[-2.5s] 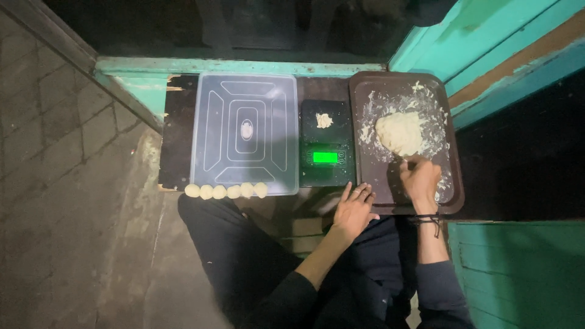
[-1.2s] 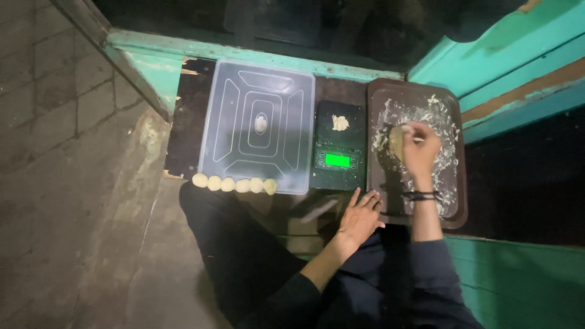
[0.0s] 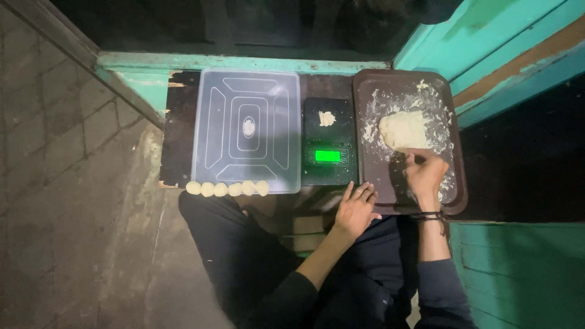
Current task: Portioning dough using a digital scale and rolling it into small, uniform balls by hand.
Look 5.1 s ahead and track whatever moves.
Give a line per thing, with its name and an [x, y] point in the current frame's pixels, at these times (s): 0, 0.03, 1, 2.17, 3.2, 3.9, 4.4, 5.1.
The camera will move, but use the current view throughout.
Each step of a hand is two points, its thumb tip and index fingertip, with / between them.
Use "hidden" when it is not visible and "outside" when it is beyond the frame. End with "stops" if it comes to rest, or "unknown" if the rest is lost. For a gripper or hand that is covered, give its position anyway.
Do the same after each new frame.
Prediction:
left hand: [380, 218]/[376, 195] [380, 218]/[376, 195] [368, 214]/[374, 198] [380, 218]/[376, 194] [367, 212]/[368, 202] [379, 218]/[375, 194] stops
right hand: [412, 158]/[408, 153] [412, 157]/[408, 151] [336, 122]/[330, 119] [409, 166]/[408, 155] [331, 121]/[329, 120] [406, 160]/[419, 158] [410, 156]/[411, 158] [355, 130]/[353, 128]

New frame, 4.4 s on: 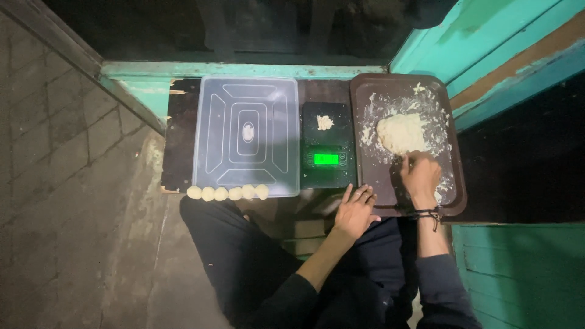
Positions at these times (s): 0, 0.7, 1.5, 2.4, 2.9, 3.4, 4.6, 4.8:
left hand: [379, 220]/[375, 196] [376, 218]/[372, 196] [365, 215]/[369, 203] [378, 221]/[372, 198] [377, 221]/[371, 199] [373, 218]/[371, 202] [380, 221]/[375, 197] [380, 221]/[375, 198]
right hand: [407, 158]/[409, 159] [352, 132]/[350, 131] [334, 127]/[333, 123] [335, 109]/[331, 107] [337, 125]/[332, 121] [335, 125]/[330, 126] [406, 139]/[403, 137] [401, 142]/[404, 135]

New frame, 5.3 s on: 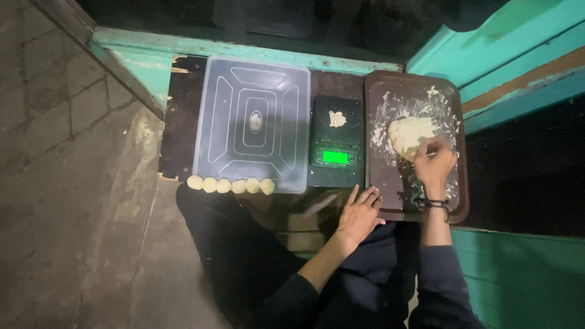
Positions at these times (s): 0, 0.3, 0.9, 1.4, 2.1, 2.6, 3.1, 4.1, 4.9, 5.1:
left hand: [384, 223]/[381, 199] [384, 222]/[379, 199] [383, 222]/[379, 198] [356, 208]/[360, 184] [371, 217]/[374, 204] [384, 222]/[380, 198] [385, 222]/[380, 199] [371, 217]/[375, 205] [377, 220]/[379, 203] [383, 223]/[381, 199]
right hand: [425, 147]/[425, 143] [384, 145]/[382, 142] [391, 134]/[384, 130] [341, 130]/[345, 126] [361, 118]/[358, 117] [419, 147]/[419, 146] [410, 156]/[412, 150] [350, 124]/[347, 126] [359, 123]/[353, 124] [368, 120]/[362, 119]

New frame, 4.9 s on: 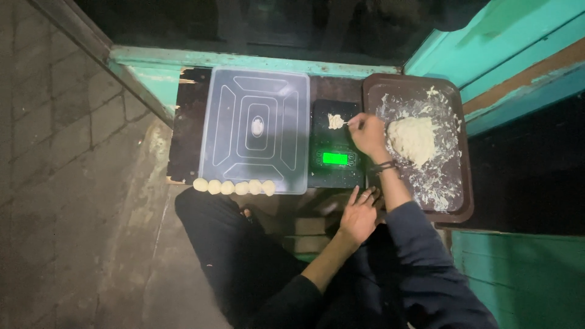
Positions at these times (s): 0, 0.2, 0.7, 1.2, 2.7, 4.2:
right hand: [356, 126]/[350, 126] [364, 122]/[358, 121] [418, 140]/[420, 139] [365, 131]/[364, 125] [404, 141]/[406, 140] [418, 138]/[416, 137]

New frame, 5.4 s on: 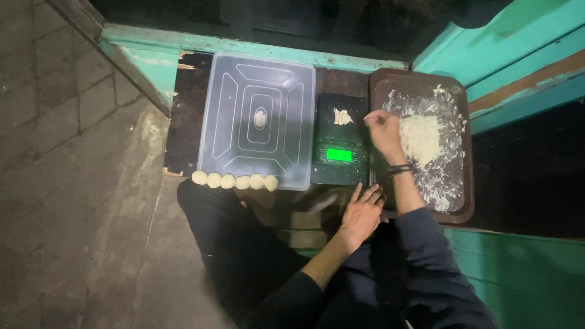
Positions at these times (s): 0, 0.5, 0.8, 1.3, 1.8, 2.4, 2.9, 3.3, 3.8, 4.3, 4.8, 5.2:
small pale dough portion: [342, 117] [342, 117] [342, 117] [342, 117] [342, 117] [342, 117] [339, 116] [347, 115] [323, 191] [320, 205] [316, 218] [314, 228]
left hand: [379, 216]/[384, 197] [389, 220]/[385, 196] [390, 220]/[387, 196] [378, 218]/[378, 207] [387, 219]/[384, 196] [392, 220]/[389, 196] [377, 226]/[371, 220] [344, 191]/[344, 181] [305, 160]/[328, 154] [283, 191]/[322, 171] [285, 192]/[324, 174] [253, 187]/[273, 162]
right hand: [370, 118]/[364, 119] [428, 134]/[426, 134] [430, 130]/[424, 127] [353, 124]/[353, 123] [403, 115]/[394, 114] [427, 138]/[425, 136] [339, 124]/[338, 110] [350, 117]/[348, 110] [336, 205]/[325, 177] [327, 228]/[336, 195] [309, 266]/[297, 222] [317, 234]/[308, 211]

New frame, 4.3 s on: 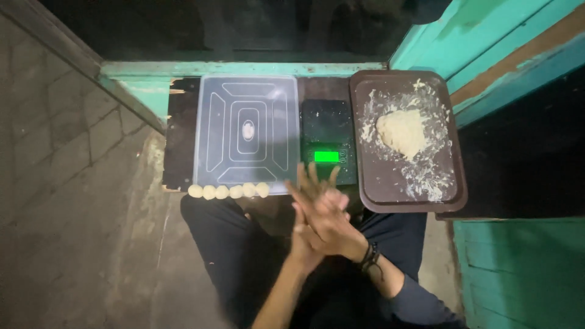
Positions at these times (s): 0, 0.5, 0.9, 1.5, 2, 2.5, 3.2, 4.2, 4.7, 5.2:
small pale dough portion: [298, 207] [297, 220] [296, 230] [325, 125] [325, 125] [325, 125] [321, 125] [270, 190] stops
left hand: [261, 197]/[295, 174] [262, 198]/[298, 177] [233, 196]/[252, 171] [300, 215]/[303, 212] [302, 212]/[307, 211] [296, 210]/[300, 211] [294, 212]/[298, 212] [311, 217]/[312, 214] [377, 217]/[376, 193] [377, 215]/[373, 193]
right hand: [303, 227]/[306, 195] [278, 261]/[262, 221] [290, 232]/[280, 212] [355, 92]/[349, 90] [336, 125]/[339, 119] [331, 121]/[333, 115] [316, 130]/[322, 125] [337, 160]/[344, 139] [397, 160]/[399, 150] [362, 165]/[364, 150]

